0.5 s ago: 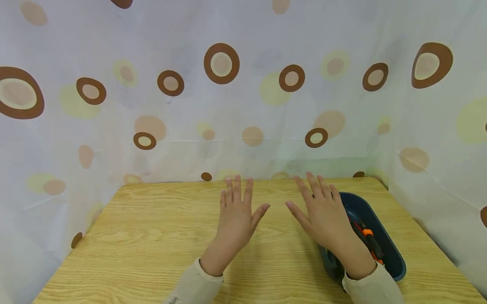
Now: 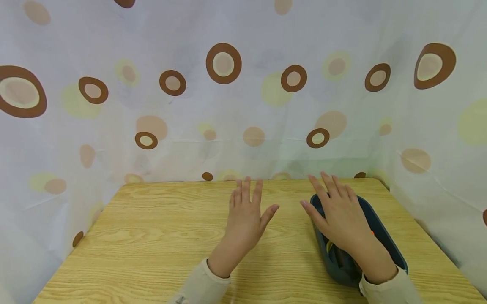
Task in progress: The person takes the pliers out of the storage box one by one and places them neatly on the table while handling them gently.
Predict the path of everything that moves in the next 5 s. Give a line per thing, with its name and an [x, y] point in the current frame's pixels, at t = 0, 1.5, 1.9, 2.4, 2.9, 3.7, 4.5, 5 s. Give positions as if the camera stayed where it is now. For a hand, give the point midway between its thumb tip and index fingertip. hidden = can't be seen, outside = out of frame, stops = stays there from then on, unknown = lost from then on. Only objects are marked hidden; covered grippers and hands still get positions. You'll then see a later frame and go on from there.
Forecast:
left hand: [273, 191] [293, 197] [297, 199] [305, 202] [312, 205] [323, 210] [323, 219] [323, 224]

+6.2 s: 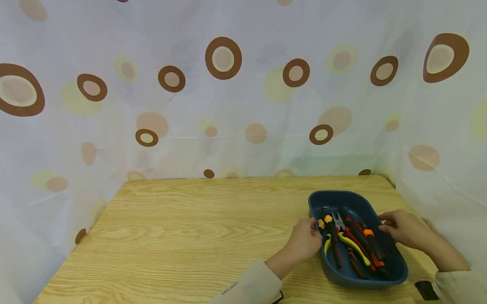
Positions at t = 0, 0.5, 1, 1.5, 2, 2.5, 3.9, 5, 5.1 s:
dark blue storage box: [355, 237] [347, 237] [339, 237] [331, 236] stops
left hand: [320, 222] [314, 221] [306, 221] [301, 220] [299, 221] [299, 224] [313, 204] [311, 220] [312, 220]
right hand: [379, 221] [371, 220] [361, 219] [355, 219] [353, 219] [352, 216] [354, 220] stops

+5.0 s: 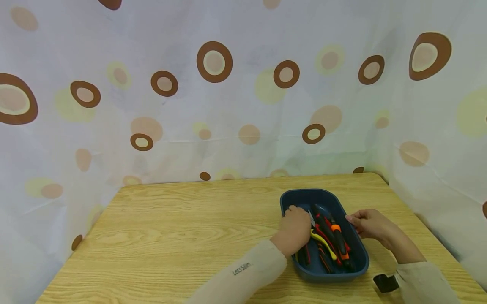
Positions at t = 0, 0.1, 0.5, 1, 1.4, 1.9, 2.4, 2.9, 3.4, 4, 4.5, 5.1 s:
black and amber combination pliers: hidden hidden hidden hidden [300, 222] [301, 218] [303, 210] [301, 204] [294, 199] [271, 203] [264, 218] [267, 229]
left hand: [306, 219] [306, 219] [312, 222] [310, 217] [314, 215] [314, 225] [309, 204] [308, 201] [300, 198] [280, 203] [274, 221] [275, 234]

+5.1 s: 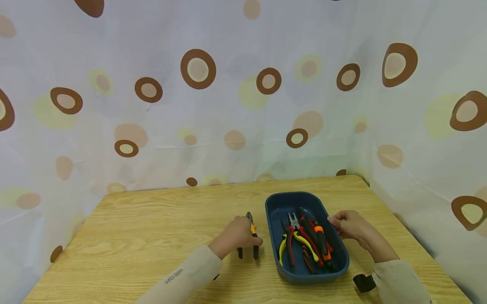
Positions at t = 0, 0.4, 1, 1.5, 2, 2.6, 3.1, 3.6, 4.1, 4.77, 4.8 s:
black and amber combination pliers: [250, 232] [255, 236] [257, 236] stops
left hand: [260, 237] [265, 240] [269, 242] [270, 242] [265, 240] [267, 239] [265, 235] [274, 217] [303, 218] [329, 235] [329, 236]

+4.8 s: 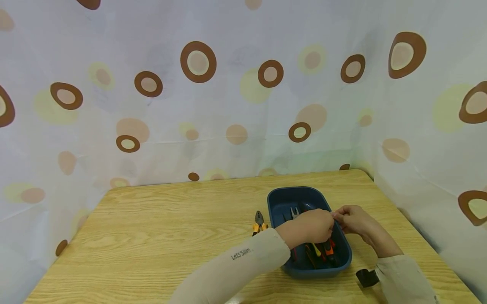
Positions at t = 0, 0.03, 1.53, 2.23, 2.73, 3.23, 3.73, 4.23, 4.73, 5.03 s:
orange and black needle-nose pliers: [327, 244] [327, 244] hidden [322, 229] [316, 227] [309, 226] [303, 217] [285, 200] [257, 198] [242, 206]
left hand: [331, 231] [331, 231] [339, 246] [331, 239] [323, 231] [315, 229] [302, 222] [290, 214] [263, 211] [249, 216]

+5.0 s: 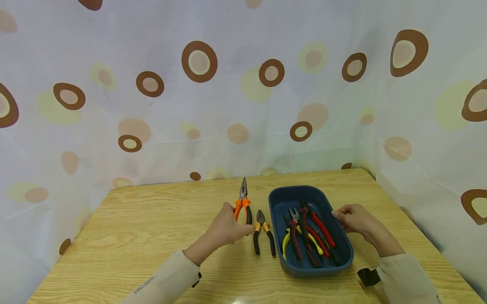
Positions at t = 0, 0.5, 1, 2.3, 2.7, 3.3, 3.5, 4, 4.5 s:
orange and black needle-nose pliers: [243, 205] [240, 220] [241, 227] stops
left hand: [250, 215] [244, 225] [248, 234] [250, 235] [250, 235] [252, 236] [252, 237] [258, 231] [285, 216]

